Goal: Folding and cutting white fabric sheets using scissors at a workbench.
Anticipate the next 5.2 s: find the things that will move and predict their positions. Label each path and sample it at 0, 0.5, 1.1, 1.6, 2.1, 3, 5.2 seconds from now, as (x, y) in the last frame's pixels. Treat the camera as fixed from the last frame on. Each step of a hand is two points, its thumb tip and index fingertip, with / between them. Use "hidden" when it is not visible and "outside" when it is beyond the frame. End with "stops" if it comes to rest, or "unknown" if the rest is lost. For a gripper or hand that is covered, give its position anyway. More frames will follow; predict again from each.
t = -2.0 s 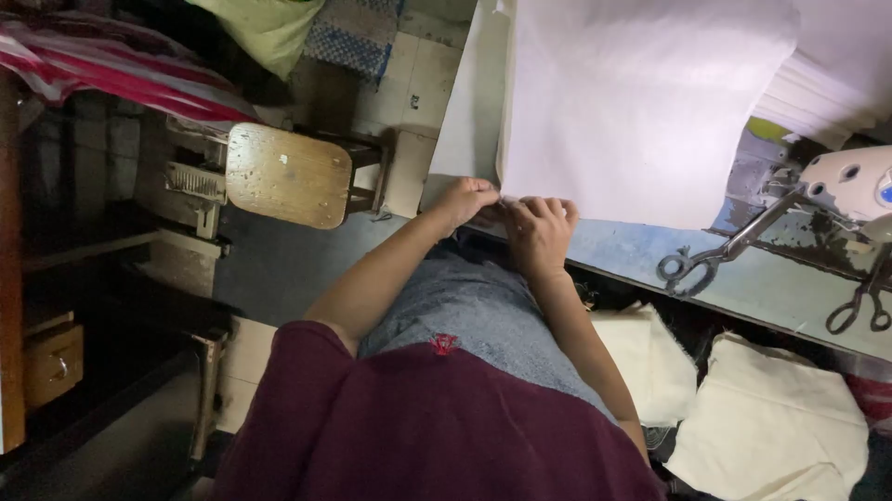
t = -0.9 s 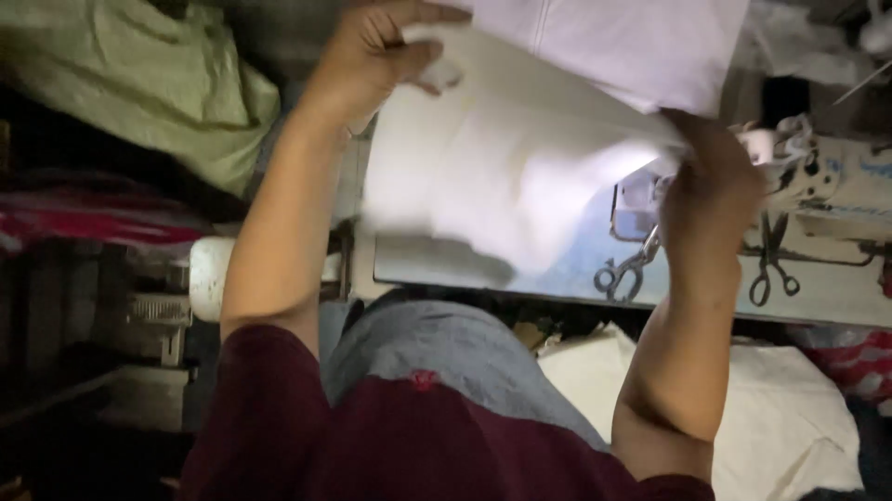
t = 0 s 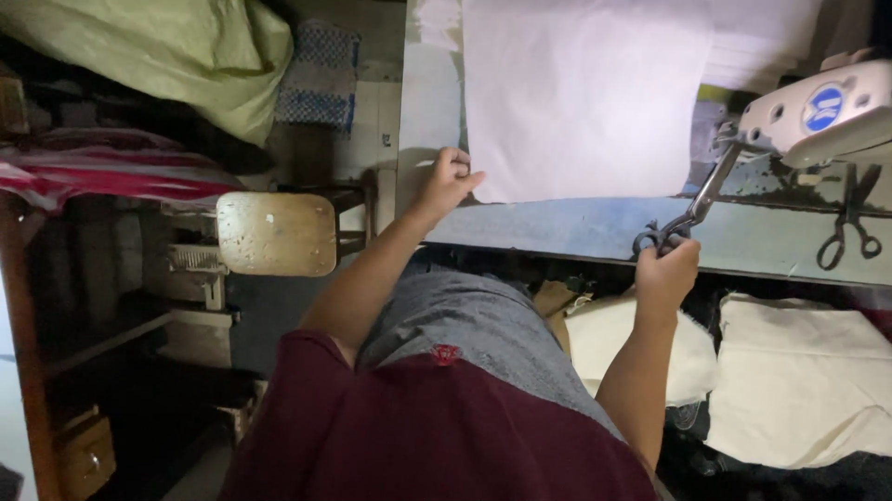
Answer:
large tailor's scissors: (689, 217) (604, 271) (513, 231) (513, 235) (512, 237) (709, 252) (747, 206)
white fabric sheet: (583, 97) (582, 111) (585, 107) (585, 108) (585, 110) (581, 106) outside
left hand: (478, 174)/(465, 159) (483, 183)/(490, 173) (493, 193)/(489, 168) (495, 194)/(491, 169) (494, 195)/(492, 170) (481, 189)/(501, 170) (589, 8)/outside
right hand: (652, 251)/(673, 245) (579, 330)/(581, 317) (502, 279)/(500, 266) (500, 282)/(509, 281) (503, 287)/(507, 281) (684, 248)/(684, 260) outside

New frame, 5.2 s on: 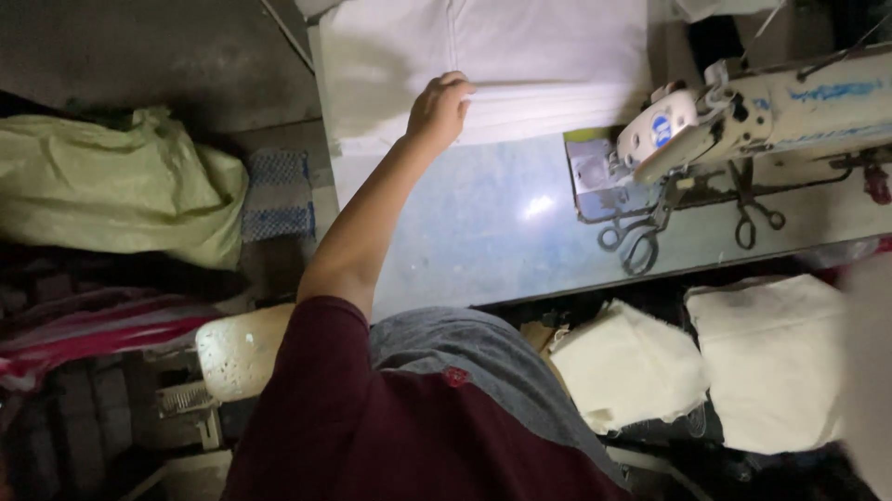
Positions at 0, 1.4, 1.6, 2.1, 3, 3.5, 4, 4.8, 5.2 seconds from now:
white fabric sheet: (870, 369) (785, 355) stops
folded white fabric layers: (488, 53) (490, 32) (487, 25) (484, 33) (477, 50) (483, 38) (481, 44) (453, 110) (452, 225)
left hand: (462, 105)/(473, 92) (469, 77)/(477, 73) (494, 97)/(495, 83) (490, 90)/(488, 95) (580, 76)/(586, 76) (591, 86)/(596, 80) (568, 90)/(585, 48) (502, 163)/(479, 172) (459, 294)/(463, 275)
right hand: (862, 383)/(871, 361) (542, 234)/(547, 219) (543, 234)/(547, 219) (543, 233)/(546, 219) (545, 228)/(549, 213) (547, 227)/(551, 213) (546, 228)/(551, 214) (562, 240)/(563, 226) (573, 249)/(591, 234)

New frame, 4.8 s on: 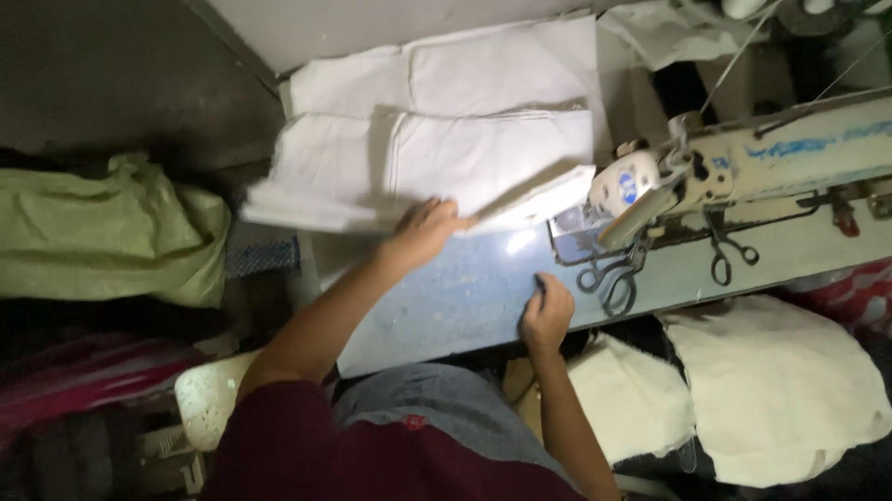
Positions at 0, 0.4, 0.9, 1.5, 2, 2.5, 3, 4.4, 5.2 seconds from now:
large tailor's scissors: (626, 267) (626, 267) (626, 267) (626, 267) (626, 267) (626, 267) (626, 267) (596, 340) (644, 280)
folded white fabric layers: (425, 170) (430, 276) (437, 284) (433, 280) (432, 281) (433, 290) (435, 287) (452, 263) (444, 282)
left hand: (476, 222)/(454, 228) (439, 348)/(444, 327) (390, 302)/(394, 288) (360, 308)/(360, 296) (365, 260)/(359, 239) (360, 284)/(355, 267) (504, 298)/(515, 281) (389, 244)/(379, 231) (414, 265)/(406, 258)
right hand: (542, 288)/(542, 274) (553, 296)/(571, 279) (545, 300)/(552, 296) (538, 321)/(534, 303) (496, 315)/(483, 277) (529, 331)/(526, 304) (539, 330)/(538, 305) (575, 360)/(579, 366) (549, 292)/(556, 282)

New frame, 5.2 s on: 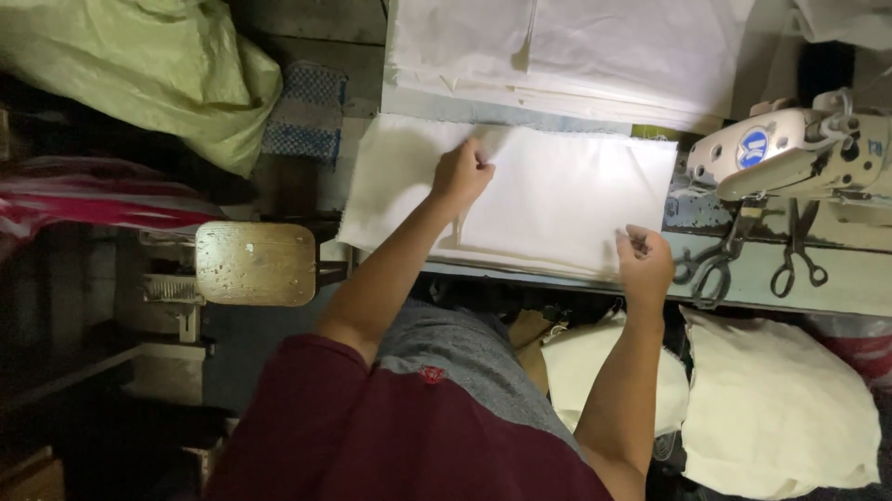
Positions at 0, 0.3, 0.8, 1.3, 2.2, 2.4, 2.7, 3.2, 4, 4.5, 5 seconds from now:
large tailor's scissors: (725, 252) (725, 252) (725, 252) (725, 252) (726, 265) (718, 270) (690, 289) (506, 362) (459, 287) (458, 277) (460, 265)
folded white fabric layers: (513, 195) (512, 197) (514, 196) (515, 195) (532, 198) (524, 203) (518, 200) stops
left hand: (486, 170)/(478, 161) (468, 179)/(455, 156) (470, 155)/(462, 135) (531, 221)/(539, 188) (550, 220)/(563, 190) (443, 183)/(457, 165) (374, 217)/(356, 200) (429, 257)/(458, 249) (456, 250)/(449, 256) stops
right hand: (619, 236)/(628, 229) (611, 242)/(621, 233) (610, 242)/(625, 231) (563, 221)/(569, 194) (690, 290)/(725, 286) (684, 295)/(721, 297) (659, 303)/(673, 313) (515, 420)/(512, 398) (446, 334)/(454, 326) (453, 328)/(456, 323) (455, 305)/(458, 305)

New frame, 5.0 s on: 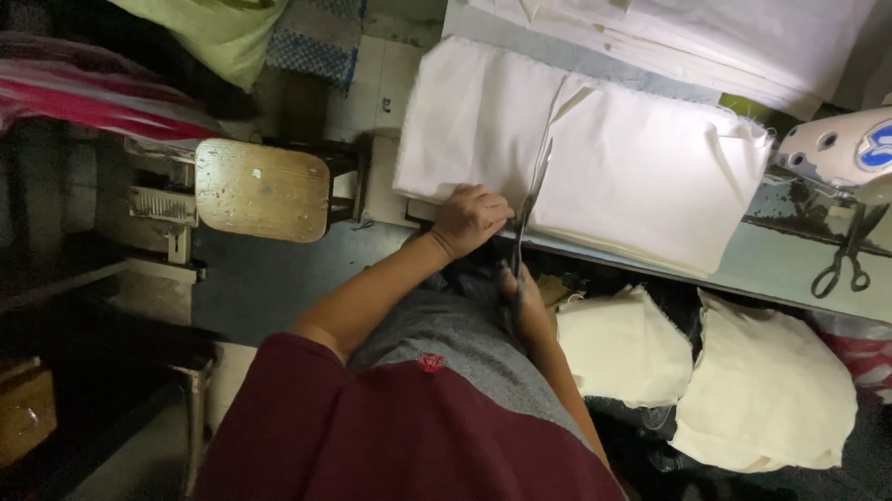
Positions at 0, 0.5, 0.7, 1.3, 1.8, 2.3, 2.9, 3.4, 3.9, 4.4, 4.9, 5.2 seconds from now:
large tailor's scissors: (521, 230) (521, 215) (516, 219) (516, 207) (520, 171) (542, 163) (704, 282) (748, 484) (717, 373) (697, 256) (661, 287) (696, 346)
folded white fabric layers: (578, 153) (569, 150) (569, 147) (568, 147) (568, 150) (606, 141) (606, 141) (606, 141) (613, 147) (548, 166) (553, 134) (550, 131)
small white fabric offcut: hidden hidden hidden hidden hidden (460, 140) (446, 135) (670, 344) (649, 354) stops
left hand: (506, 212)/(504, 217) (498, 212)/(503, 204) (495, 212)/(499, 204) (494, 214)/(495, 206) (504, 215)/(490, 212) (429, 156)/(399, 138) (480, 187)/(496, 119) (684, 348)/(724, 330) (637, 235)/(660, 202) (557, 243)/(584, 211) (566, 217)/(592, 183) (600, 235)/(613, 215)
right hand: (502, 270)/(501, 269) (507, 260)/(505, 259) (492, 263)/(506, 271) (498, 245)/(509, 257) (512, 199)/(519, 223) (518, 200)/(528, 222) (626, 309)/(627, 315) (695, 460)/(672, 467) (644, 385)/(625, 371) (639, 271)/(638, 273) (604, 306)/(601, 303) (666, 372)/(627, 370)

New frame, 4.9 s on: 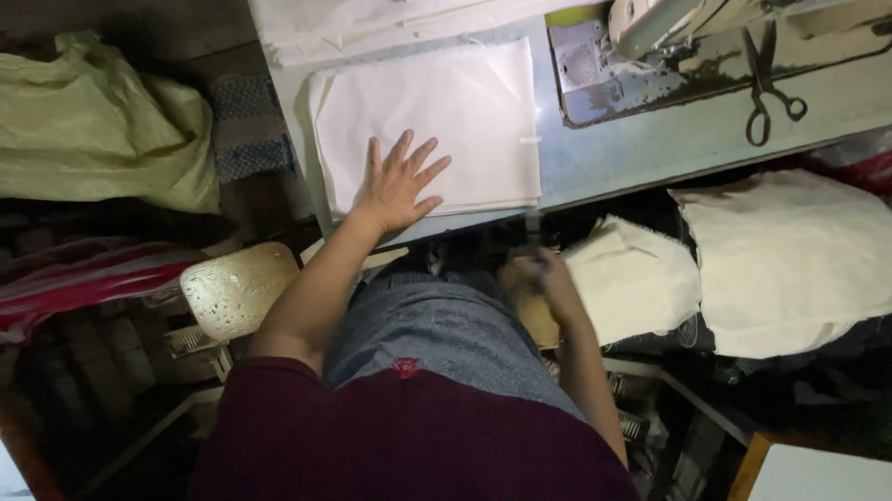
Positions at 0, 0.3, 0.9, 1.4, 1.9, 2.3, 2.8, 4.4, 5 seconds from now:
large tailor's scissors: (534, 223) (572, 264) (542, 275) (537, 243) (543, 240) (540, 212) (540, 182) (543, 273) (549, 235)
left hand: (440, 200)/(449, 159) (487, 199)/(487, 176) (508, 191)/(509, 184) (511, 187)/(510, 183) (508, 198)/(510, 186) (506, 200)/(507, 191) (504, 199)/(503, 190) (515, 185)/(515, 182) (515, 194)/(515, 185)
right hand: (514, 261)/(520, 259) (579, 298)/(556, 310) (564, 324)/(533, 331) (572, 278)/(532, 279) (565, 287)/(544, 294) (553, 252)/(540, 268) (543, 211)/(538, 230) (570, 324)/(535, 301) (600, 278)/(542, 276)

